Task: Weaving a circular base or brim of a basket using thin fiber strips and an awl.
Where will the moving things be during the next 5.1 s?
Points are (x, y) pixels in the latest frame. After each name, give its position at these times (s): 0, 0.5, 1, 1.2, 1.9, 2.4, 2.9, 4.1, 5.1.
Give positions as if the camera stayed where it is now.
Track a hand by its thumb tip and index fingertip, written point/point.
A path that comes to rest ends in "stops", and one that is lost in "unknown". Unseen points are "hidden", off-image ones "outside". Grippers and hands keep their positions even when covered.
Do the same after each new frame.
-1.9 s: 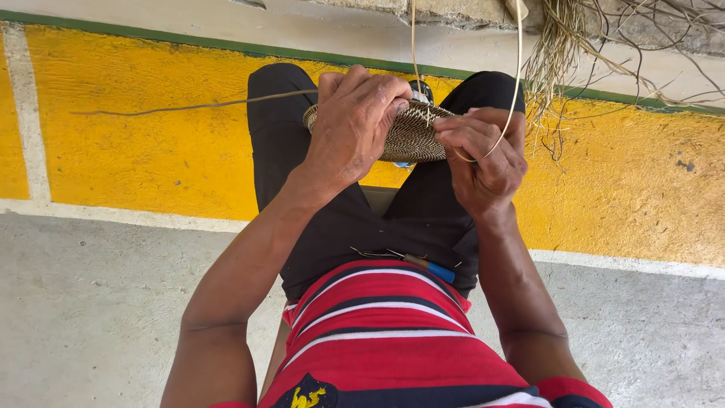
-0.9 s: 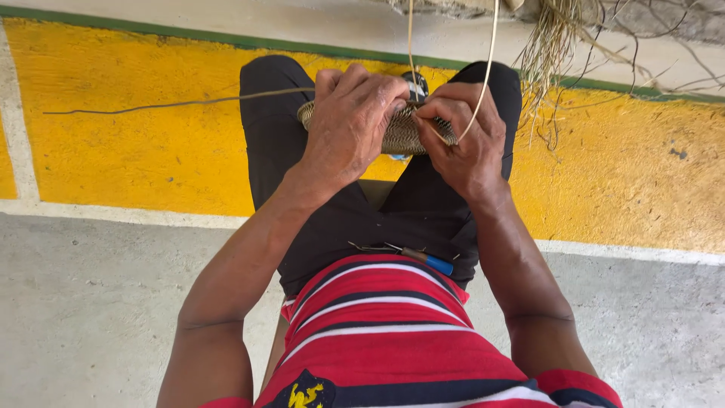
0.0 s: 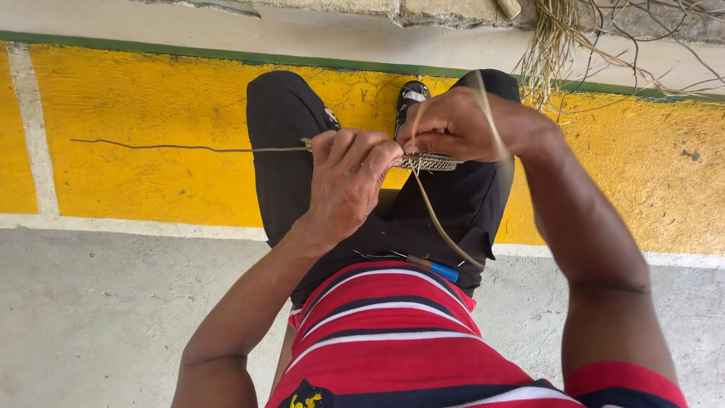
round woven basket base: (387, 156) (384, 155) (387, 160) (390, 160) (384, 158) (386, 158) (386, 161) (408, 129) (404, 149)
blue-handled awl: (432, 267) (432, 267) (432, 267) (432, 267) (432, 267) (432, 267) (432, 267) (432, 267) (432, 192)
pale thin fiber strip: (444, 232) (433, 316) (427, 253) (427, 252) (439, 209) (442, 241) (388, 106) (387, 80) (381, 87)
left hand: (396, 162)/(397, 151) (399, 164)/(401, 152) (395, 160)/(401, 147) (394, 163)/(405, 151) (404, 155)/(407, 144) (398, 160)/(417, 146) (393, 164)/(415, 145) (397, 144)/(390, 115) (408, 151)/(403, 125)
right hand: (412, 148)/(400, 140) (412, 157)/(419, 148) (422, 109)/(419, 103) (414, 151)/(413, 147) (428, 108)/(421, 102) (428, 98)/(413, 103) (409, 98)/(397, 112) (457, 156)/(445, 153) (417, 195)/(428, 160)

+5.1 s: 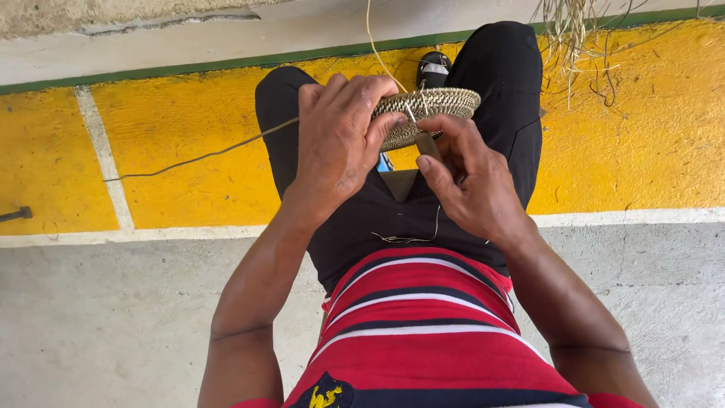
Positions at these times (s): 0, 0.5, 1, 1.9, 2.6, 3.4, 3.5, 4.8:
round woven basket base: (399, 116) (397, 118) (397, 122) (396, 121) (391, 124) (373, 126) (371, 130) (387, 125)
blue-handled awl: (435, 156) (435, 156) (434, 161) (428, 160) (420, 158) (407, 150) (404, 153) (430, 157)
left hand: (404, 118)/(393, 90) (406, 130)/(396, 100) (408, 137)/(401, 107) (411, 133)/(399, 102) (402, 134)/(386, 107) (355, 153)/(316, 129) (375, 146)/(338, 114) (409, 140)/(399, 117)
right hand: (422, 163)/(429, 124) (426, 167)/(428, 132) (429, 166)/(426, 130) (420, 170)/(412, 125) (417, 170)/(409, 127) (416, 158)/(411, 123) (415, 160)/(412, 125) (431, 169)/(429, 133)

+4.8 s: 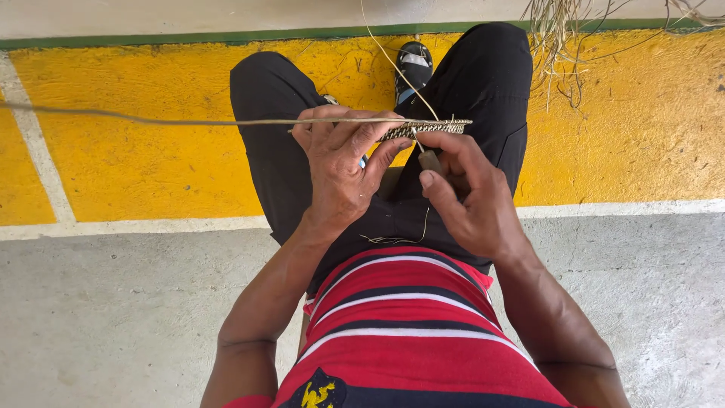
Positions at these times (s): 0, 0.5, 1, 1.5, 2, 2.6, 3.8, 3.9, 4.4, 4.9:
round woven basket base: (387, 129) (387, 130) (384, 133) (382, 131) (383, 131) (380, 133) (379, 127) (381, 130) (383, 126) (381, 151)
blue-handled awl: (434, 168) (432, 169) (427, 170) (425, 168) (422, 170) (415, 169) (401, 161) (404, 160) (395, 158) (457, 241)
left hand: (409, 146)/(401, 121) (411, 145)/(400, 120) (402, 143)/(391, 122) (403, 142)/(388, 118) (401, 141)/(385, 118) (397, 141)/(381, 120) (385, 136)/(369, 118) stops
right hand: (429, 176)/(429, 138) (423, 175)/(423, 133) (420, 177)/(416, 134) (417, 174)/(414, 130) (414, 178)/(409, 132) (410, 174)/(406, 129) (404, 170)/(400, 129) (406, 169)/(400, 129) (400, 166)/(396, 125) (456, 248)/(457, 230)

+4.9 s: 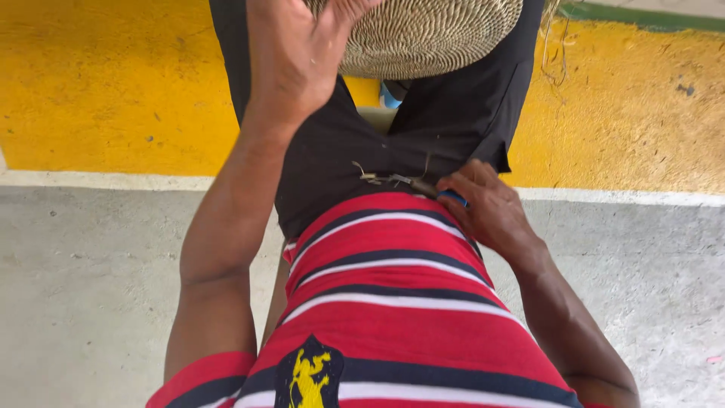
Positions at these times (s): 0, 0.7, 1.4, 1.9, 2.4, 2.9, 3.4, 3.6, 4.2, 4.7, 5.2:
round woven basket base: (373, 75) (367, 112) (389, 101) (390, 81) (389, 84) (398, 72) (378, 59) (379, 59) (379, 56) (378, 57) (372, 61)
pale thin fiber strip: outside outside outside outside outside outside outside (518, 9) outside outside outside
right hand: (438, 205)/(439, 186) (425, 146)/(433, 131) (447, 143)/(462, 117) (412, 131)/(434, 118) (449, 71)/(450, 55) outside outside outside (493, 38)/(512, 43) (456, 31)/(469, 23) (451, 36)/(465, 27)

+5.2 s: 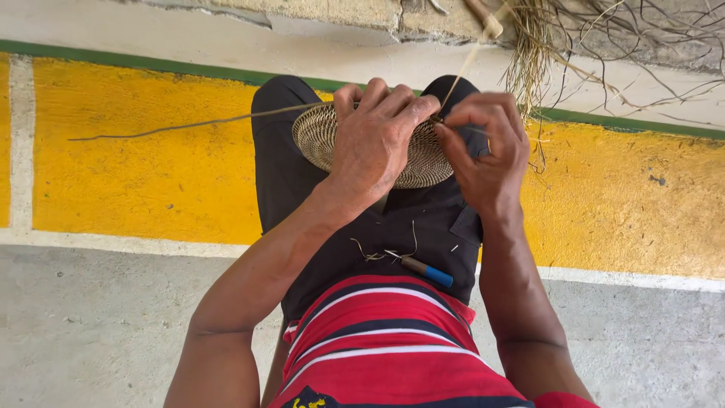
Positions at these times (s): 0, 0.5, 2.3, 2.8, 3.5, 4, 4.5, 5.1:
round woven basket base: (376, 143) (389, 154) (400, 149) (400, 142) (384, 146) (381, 147) (382, 146) (369, 185)
pale thin fiber strip: (473, 54) (576, 242) (393, 68) (405, 55) (439, 20) (461, 132) (412, 56) (412, 56)
left hand: (415, 121)/(435, 104) (398, 148)/(437, 124) (409, 129)/(429, 119) (400, 138)/(432, 114) (416, 92)/(408, 78) (415, 83)/(409, 83) (407, 107)/(407, 95) (369, 157)/(363, 149)
right hand: (439, 127)/(449, 121) (435, 126)/(424, 117) outside unknown

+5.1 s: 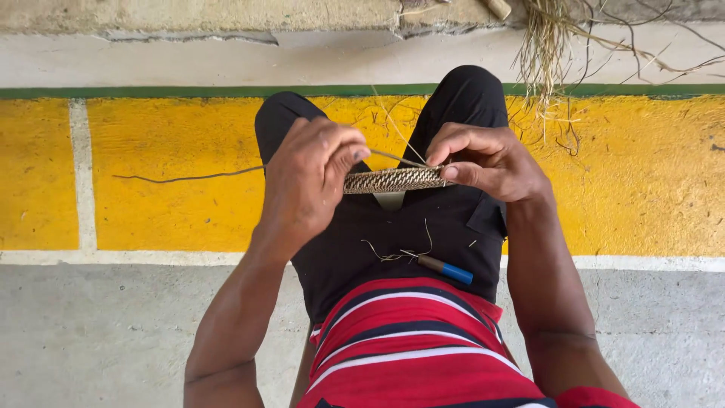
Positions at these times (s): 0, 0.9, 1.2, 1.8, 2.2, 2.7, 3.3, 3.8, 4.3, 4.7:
round woven basket base: (374, 181) (391, 159) (387, 160) (378, 151) (382, 159) (382, 158) (378, 161) (376, 164) (376, 162) (384, 169)
pale thin fiber strip: (397, 130) (433, 52) (420, 111) (440, 86) (464, 205) (419, 58) (392, 50) (468, 132) (452, 236) (462, 282)
left hand: (368, 153)/(361, 145) (409, 127)/(409, 117) (418, 127)/(413, 117) (407, 106)/(401, 98) (434, 134)/(425, 118) (412, 119)/(406, 111) (398, 138)/(397, 123) (403, 149)/(403, 131) (399, 156)/(402, 140) (396, 175)/(417, 155)
right hand: (446, 175)/(437, 164) (446, 101)/(434, 100) (421, 78)/(417, 82) (639, 36)/(627, 26) (438, 147)/(428, 148) (492, 170)/(504, 156) (419, 153)/(427, 149) (425, 175)/(422, 158) (424, 126)/(427, 118) (419, 144)/(405, 135)

